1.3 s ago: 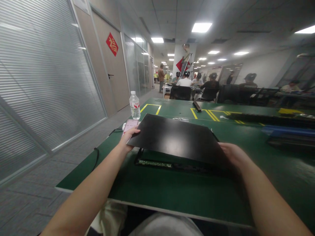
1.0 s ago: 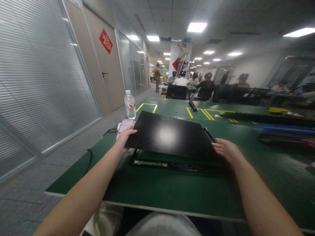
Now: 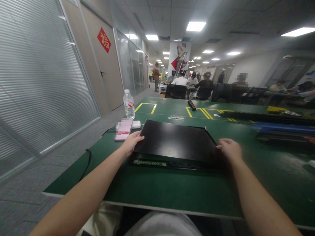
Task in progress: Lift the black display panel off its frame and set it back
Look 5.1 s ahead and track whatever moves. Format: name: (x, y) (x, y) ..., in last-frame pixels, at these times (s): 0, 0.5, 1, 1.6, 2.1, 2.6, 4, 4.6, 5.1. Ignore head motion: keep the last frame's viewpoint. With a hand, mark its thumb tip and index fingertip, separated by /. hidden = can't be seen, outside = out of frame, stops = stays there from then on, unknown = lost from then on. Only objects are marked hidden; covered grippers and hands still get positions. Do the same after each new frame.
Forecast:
left hand: (146, 138)/(147, 132) (146, 138)/(147, 131) (147, 139)/(146, 132) (147, 138)/(147, 130) (147, 139)/(147, 131) (146, 140)/(145, 132) (148, 143)/(144, 138) (147, 144)/(145, 140) (148, 145)/(146, 137)
right hand: (220, 143)/(219, 142) (221, 143)/(217, 141) (217, 151)/(213, 148) (219, 152)/(213, 147) stops

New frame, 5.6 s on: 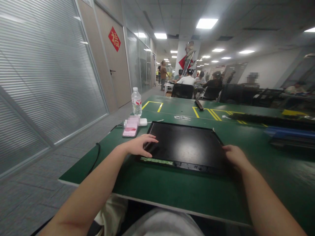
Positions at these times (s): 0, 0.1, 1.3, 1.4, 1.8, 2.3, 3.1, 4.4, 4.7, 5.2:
left hand: (151, 157)/(159, 143) (151, 157)/(159, 143) (146, 140)/(149, 136) (145, 139)/(150, 137) (145, 140)/(150, 137) (144, 140)/(149, 136) (144, 139)/(151, 136) (151, 137)/(148, 130) (152, 139)/(151, 131) (152, 139)/(152, 132)

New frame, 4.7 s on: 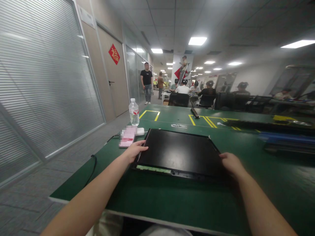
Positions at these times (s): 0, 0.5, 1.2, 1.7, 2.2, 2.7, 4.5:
black display panel: (181, 149) (181, 150) (181, 150) (181, 150) (180, 148) (181, 145) (235, 142)
left hand: (149, 149)/(149, 141) (150, 149)/(150, 141) (150, 149)/(150, 141) (151, 150)/(150, 142) (150, 145)/(150, 137) (148, 141)/(149, 132) (148, 150)/(151, 145)
right hand: (224, 162)/(218, 157) (224, 161)/(218, 157) (223, 161)/(218, 157) (222, 161)/(217, 158) (219, 157)/(218, 153) (219, 152)/(218, 153) (250, 151)/(258, 151)

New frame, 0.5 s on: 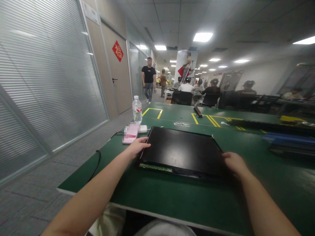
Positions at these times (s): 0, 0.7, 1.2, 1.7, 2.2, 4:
black display panel: (183, 148) (183, 149) (183, 149) (183, 146) (184, 143) (239, 142)
left hand: (152, 146)/(152, 139) (153, 147)/(153, 139) (153, 147)/(153, 140) (152, 142)/(153, 134) (151, 138)/(151, 129) (151, 147)/(153, 143)
right hand: (226, 161)/(220, 156) (225, 161)/(220, 157) (225, 161)/(220, 157) (222, 157)/(220, 153) (222, 152)/(220, 152) (255, 152)/(263, 152)

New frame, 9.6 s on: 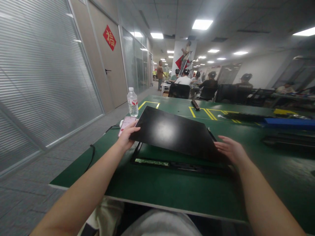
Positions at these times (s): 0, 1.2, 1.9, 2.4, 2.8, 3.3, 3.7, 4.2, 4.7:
black display panel: (176, 132) (179, 138) stops
left hand: (142, 129)/(144, 121) (147, 137)/(146, 129) (148, 138)/(146, 131) (148, 139)/(146, 131) (148, 139)/(146, 132) (148, 139)/(146, 132) (148, 140)/(146, 133) (149, 141)/(148, 133) (149, 141)/(149, 133)
right hand: (221, 141)/(218, 137) (222, 141)/(222, 141) (223, 142)/(222, 143) (222, 143)/(221, 145) stops

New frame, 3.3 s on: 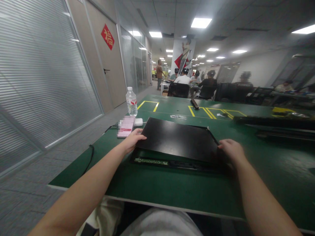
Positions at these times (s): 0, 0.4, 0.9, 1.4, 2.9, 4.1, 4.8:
left hand: (147, 139)/(145, 131) (147, 140)/(145, 133) (148, 141)/(148, 132) (148, 140)/(148, 133) (147, 141)/(147, 132) (148, 140)/(148, 136) (149, 142)/(146, 138)

